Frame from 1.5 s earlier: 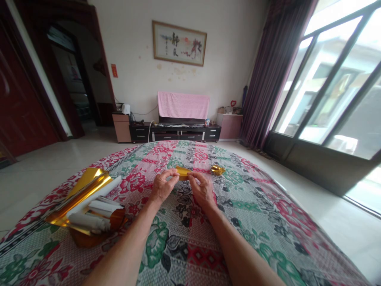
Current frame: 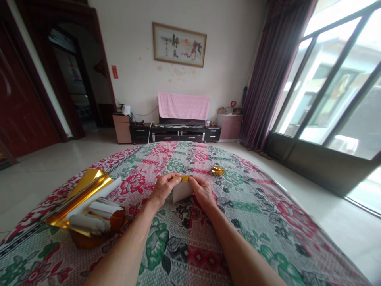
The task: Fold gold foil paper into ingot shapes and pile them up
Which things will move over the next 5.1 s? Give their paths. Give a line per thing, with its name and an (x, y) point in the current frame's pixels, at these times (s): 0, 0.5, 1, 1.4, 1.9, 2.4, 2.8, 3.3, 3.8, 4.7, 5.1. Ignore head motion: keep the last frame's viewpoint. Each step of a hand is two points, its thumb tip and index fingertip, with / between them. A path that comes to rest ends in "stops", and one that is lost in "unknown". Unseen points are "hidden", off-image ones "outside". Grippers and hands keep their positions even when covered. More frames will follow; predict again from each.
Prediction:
gold foil paper sheet: (183, 188) (182, 188) (184, 191) (186, 190) (183, 191) (177, 184) (179, 180) (180, 182) (183, 182) stops
left hand: (181, 178)/(182, 176) (180, 178)/(180, 178) (184, 179)/(184, 181) (183, 179)/(187, 177) (183, 179)/(183, 181) (174, 173)/(174, 175) (176, 174)/(178, 175) (180, 176)/(182, 175) (178, 176)/(183, 174) (182, 178)/(184, 176) (183, 179)/(187, 177)
right hand: (190, 178)/(185, 179) (188, 179)/(183, 180) (187, 179)/(186, 183) (190, 179)/(190, 182) (190, 179)/(187, 183) (187, 187)/(184, 170) (185, 183)/(181, 186) (189, 181)/(189, 179) (191, 179)/(192, 178) stops

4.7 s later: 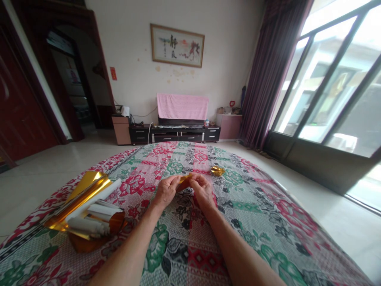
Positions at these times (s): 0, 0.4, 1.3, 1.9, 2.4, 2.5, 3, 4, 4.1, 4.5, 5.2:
right hand: (192, 180)/(192, 179) (192, 178)/(192, 177) (191, 178)/(189, 180) (192, 178)/(190, 179) (192, 177)/(189, 178) (191, 177)/(189, 178) (192, 178)/(189, 180) (186, 183)/(184, 181) (186, 183)/(184, 179) (185, 181)/(183, 177) (181, 186)/(180, 181)

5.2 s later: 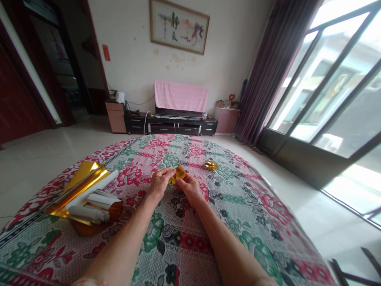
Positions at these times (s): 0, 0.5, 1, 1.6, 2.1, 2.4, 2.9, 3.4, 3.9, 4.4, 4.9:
left hand: (176, 170)/(177, 169) (175, 171)/(174, 170) (175, 171)/(175, 172) (176, 173)/(175, 173) (176, 172)/(176, 174) (177, 174)/(176, 175) (178, 176)/(179, 179) (178, 176)/(180, 177) (179, 176)/(180, 179) (179, 177)/(181, 179) (176, 174)/(176, 166)
right hand: (176, 179)/(176, 175) (173, 184)/(172, 180) (176, 180)/(177, 180) (182, 176)/(181, 178) (185, 181)/(185, 173) (186, 185)/(182, 179) (184, 179)/(181, 177) (184, 177)/(187, 172) (184, 177)/(185, 172) (184, 177)/(185, 176) (191, 173)/(191, 172)

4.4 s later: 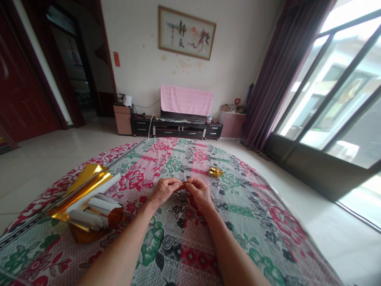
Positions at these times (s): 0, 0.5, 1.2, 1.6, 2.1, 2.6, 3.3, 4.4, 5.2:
left hand: (181, 184)/(183, 186) (178, 180)/(179, 172) (179, 180)/(179, 178) (179, 179)/(177, 170) (179, 179)/(178, 171) (180, 180)/(179, 178) (175, 182)/(177, 182) stops
right hand: (187, 184)/(187, 182) (194, 180)/(194, 179) (192, 181)/(193, 180) (192, 181)/(192, 180) (192, 180)/(192, 180) (192, 181)/(192, 180) (191, 184)/(188, 185) stops

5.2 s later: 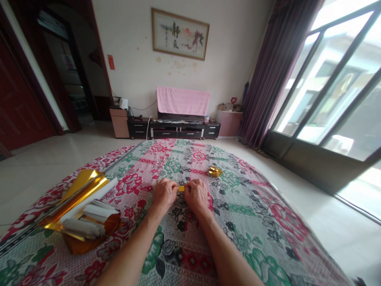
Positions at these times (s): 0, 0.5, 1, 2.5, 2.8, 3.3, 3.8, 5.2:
gold foil paper sheet: (181, 188) (181, 188) (181, 189) (179, 181) (176, 181) (177, 181) (178, 179) (183, 184)
left hand: (176, 187)/(176, 187) (175, 186)/(176, 187) (176, 188)/(176, 187) (179, 182)/(176, 175) (178, 181)/(176, 174) (178, 182)/(176, 172) (179, 183)/(176, 172) (173, 188)/(181, 180)
right hand: (188, 186)/(186, 188) (188, 186)/(186, 188) (188, 188)/(186, 187) (184, 186)/(183, 187) (184, 187)/(182, 188) (185, 183)/(182, 185) (185, 185)/(183, 184) (191, 179)/(188, 179)

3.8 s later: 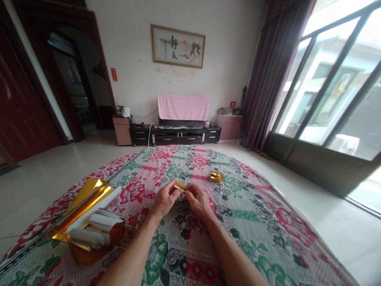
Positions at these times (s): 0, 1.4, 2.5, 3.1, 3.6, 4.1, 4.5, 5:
gold foil paper sheet: (180, 186) (185, 190) (187, 197) (185, 196) (184, 192) stops
left hand: (181, 189)/(178, 178) (175, 195)/(183, 186) (184, 195)/(184, 178) (183, 192)/(187, 189) (181, 190)/(182, 187) (181, 192)/(184, 188) stops
right hand: (187, 191)/(185, 191) (193, 185)/(190, 185) (188, 190)/(187, 190) (189, 189)/(188, 184) (190, 190)/(189, 188) (188, 190)/(186, 189) (189, 191)/(187, 190) (189, 188)/(187, 189)

